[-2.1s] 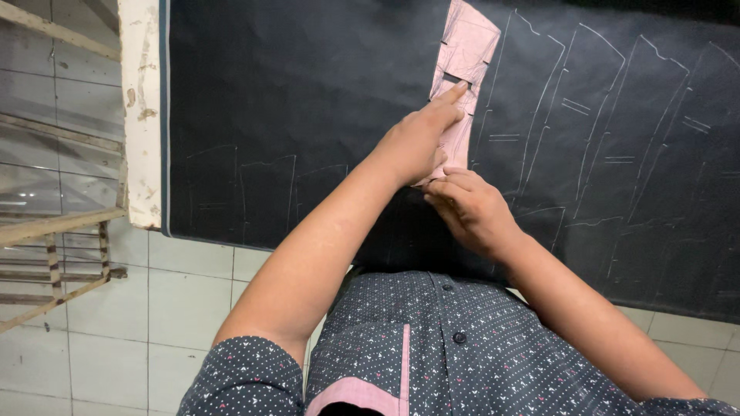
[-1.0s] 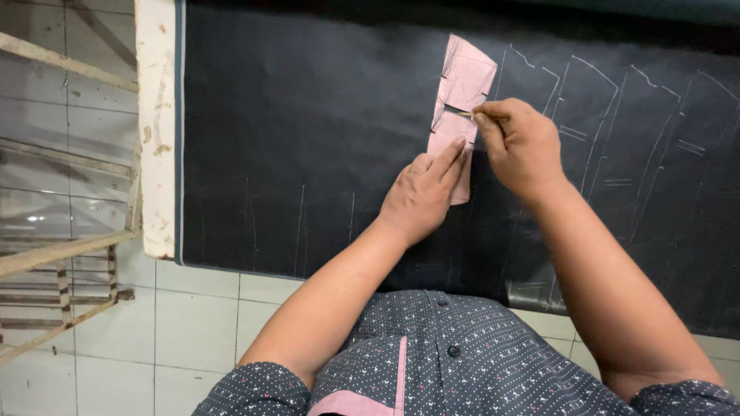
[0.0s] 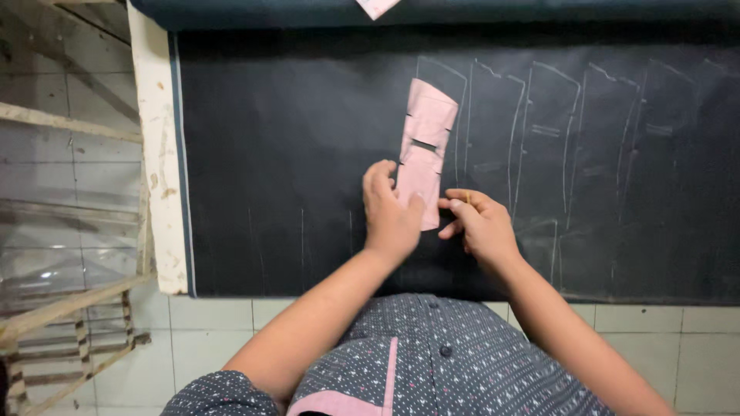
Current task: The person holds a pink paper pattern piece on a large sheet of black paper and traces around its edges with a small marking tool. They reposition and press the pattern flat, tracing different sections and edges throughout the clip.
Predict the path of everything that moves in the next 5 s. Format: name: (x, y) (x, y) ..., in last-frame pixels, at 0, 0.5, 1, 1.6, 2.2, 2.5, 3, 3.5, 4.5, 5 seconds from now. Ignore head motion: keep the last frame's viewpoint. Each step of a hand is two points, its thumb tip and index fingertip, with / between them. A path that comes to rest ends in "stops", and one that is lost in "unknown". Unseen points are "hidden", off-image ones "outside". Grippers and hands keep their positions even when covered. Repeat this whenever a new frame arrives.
pink paper pattern piece: (424, 154) (429, 180) (426, 266) (386, 140) (386, 143) (387, 143) (387, 144) (384, 144) (386, 139) (397, 134)
thin gold marking pen: (453, 201) (449, 233) (445, 294) (424, 184) (425, 188) (425, 190) (425, 192) (424, 194) (409, 174) (360, 219)
left hand: (414, 197)/(389, 166) (406, 231)/(384, 199) (361, 235)/(371, 232) (365, 200)/(364, 146) (364, 202)/(364, 148) (364, 203)/(366, 149) (363, 204)/(365, 150) (365, 204)/(365, 150) (397, 206)/(394, 199) (430, 237)/(438, 212)
right hand: (456, 204)/(448, 195) (439, 236)/(431, 220) (446, 248)/(419, 263) (412, 186)/(413, 176) (414, 194)/(408, 181) (412, 198)/(410, 180) (410, 201)/(408, 181) (412, 199)/(407, 180) (406, 180)/(404, 168) (359, 214)/(361, 206)

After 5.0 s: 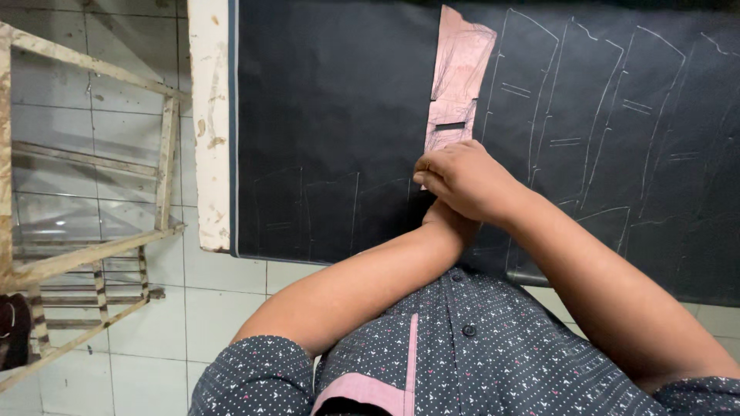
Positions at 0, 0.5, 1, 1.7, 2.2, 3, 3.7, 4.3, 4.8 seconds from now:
pink paper pattern piece: (454, 98) (456, 97) (458, 79) (456, 89) (457, 86) (458, 93) (457, 95) stops
thin gold marking pen: (420, 185) hidden hidden hidden hidden (504, 39) (483, 122) (484, 156) (457, 189)
left hand: (476, 213)/(487, 188) (470, 204)/(467, 187) (471, 165)/(457, 147) (462, 148)/(462, 133) (452, 153)/(459, 115) (449, 157)/(459, 114) (441, 161)/(460, 117) (440, 170)/(461, 121) (440, 171)/(459, 123)
right hand: (420, 180)/(421, 171) (441, 161)/(435, 152) (444, 121)/(441, 107) (446, 17)/(450, 18) outside (513, 44)/(517, 43) (494, 129)/(497, 123) (494, 168)/(494, 161) (466, 202)/(462, 192)

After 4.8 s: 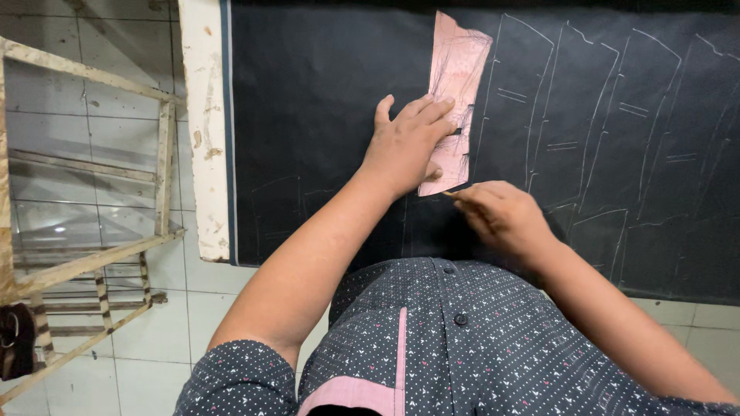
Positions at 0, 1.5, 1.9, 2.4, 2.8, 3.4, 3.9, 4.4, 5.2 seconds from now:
pink paper pattern piece: (452, 104) (450, 104) (451, 104) (441, 154) (400, 91) (392, 95) stops
thin gold marking pen: (452, 194) (443, 131) (484, 145) (498, 154) (437, 119) (435, 127) stops
left hand: (435, 175)/(453, 127) (435, 177)/(429, 115) (435, 172)/(428, 122) (394, 139)/(408, 132) (366, 149)/(364, 95) (364, 159)/(369, 110) stops
right hand: (461, 207)/(458, 196) (458, 137)/(456, 131) (496, 137)/(482, 139) (490, 134)/(463, 154) (418, 130)/(424, 122) (424, 137)/(415, 130) stops

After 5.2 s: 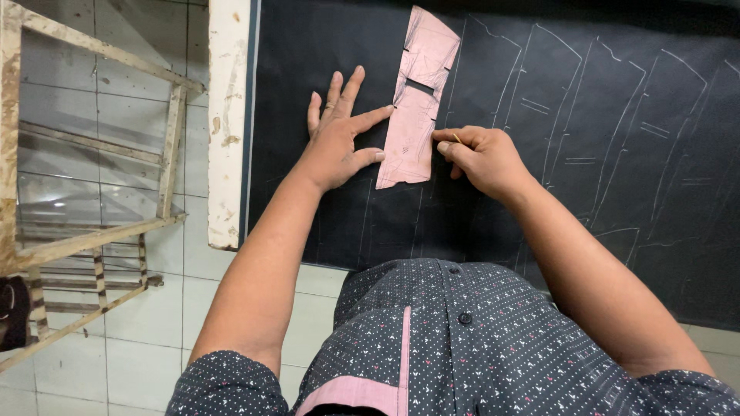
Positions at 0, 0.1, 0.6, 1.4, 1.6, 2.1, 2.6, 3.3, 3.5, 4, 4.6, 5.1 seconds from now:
thin gold marking pen: (456, 138) (456, 138) (452, 142) (451, 145) (452, 146) (446, 149) (449, 150) (443, 97) hidden hidden hidden hidden
left hand: (382, 161)/(392, 114) (383, 161)/(392, 114) (383, 163)/(389, 115) (384, 162)/(391, 115) (384, 159)/(391, 114) (392, 157)/(413, 142) (389, 162)/(402, 123) (431, 163)/(412, 133) (441, 200)/(438, 171) (447, 189)/(439, 170) (428, 145)/(425, 133) (420, 132)/(422, 101)
right hand: (443, 147)/(435, 138) (443, 148)/(435, 137) (441, 149)/(433, 135) (438, 155)/(434, 137) (438, 155)/(433, 137) (437, 159)/(432, 134) (436, 164)/(438, 121) (446, 110)/(440, 106) (390, 151)/(390, 142) (387, 149)/(388, 146) (395, 83)/(399, 82) (408, 18)/(416, 14)

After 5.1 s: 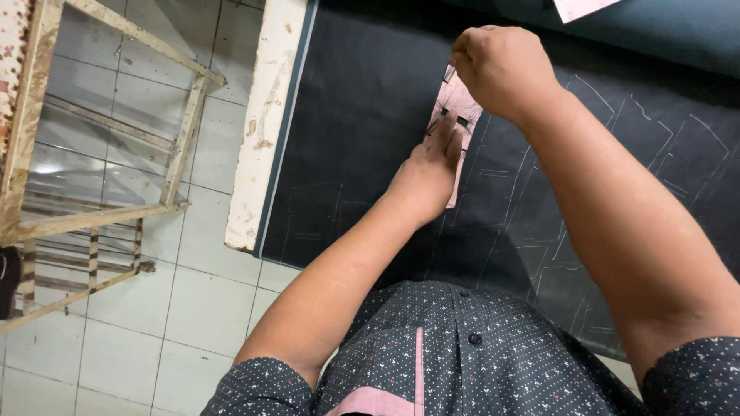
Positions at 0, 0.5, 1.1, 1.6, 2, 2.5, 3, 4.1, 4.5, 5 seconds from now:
thin gold marking pen: hidden hidden (507, 68) (491, 104) (490, 116) (477, 155) (462, 215) (413, 218) (421, 218) (462, 117)
left hand: (447, 160)/(453, 132) (446, 163)/(453, 134) (453, 168)/(470, 131) (450, 171)/(469, 131) (439, 176)/(461, 140) (438, 181)/(461, 140) (441, 183)/(459, 142) (441, 185)/(458, 143) (441, 185)/(460, 143) (447, 171)/(461, 148)
right hand: (453, 55)/(460, 53) (466, 31)/(469, 35) (520, 60)/(523, 60) (503, 103)/(507, 101) (501, 125)/(503, 119) (485, 164)/(488, 158) (472, 227)/(470, 216) (427, 237)/(417, 224) (434, 238)/(428, 225) (478, 121)/(479, 113)

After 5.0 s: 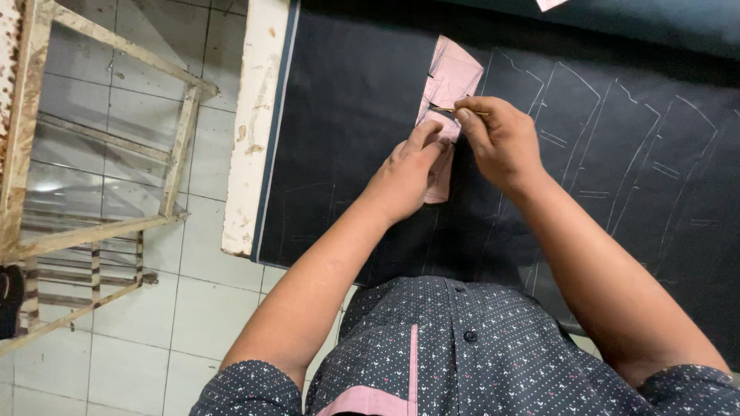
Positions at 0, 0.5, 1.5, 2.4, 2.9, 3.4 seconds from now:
pink paper pattern piece: (441, 120) (440, 123) (478, 94) (469, 101) (448, 107) (435, 91)
thin gold marking pen: (445, 110) (454, 117) (563, 213) (507, 158) (475, 126) hidden
left hand: (434, 166)/(448, 141) (436, 167)/(446, 141) (348, 189)/(340, 153) (334, 201)/(324, 165) (329, 201)/(321, 165) (326, 197)/(322, 167)
right hand: (461, 113)/(462, 105) (460, 118)/(464, 112) (556, 216)/(568, 193) (447, 169)/(501, 137) (461, 138)/(469, 131) (465, 127)/(474, 98)

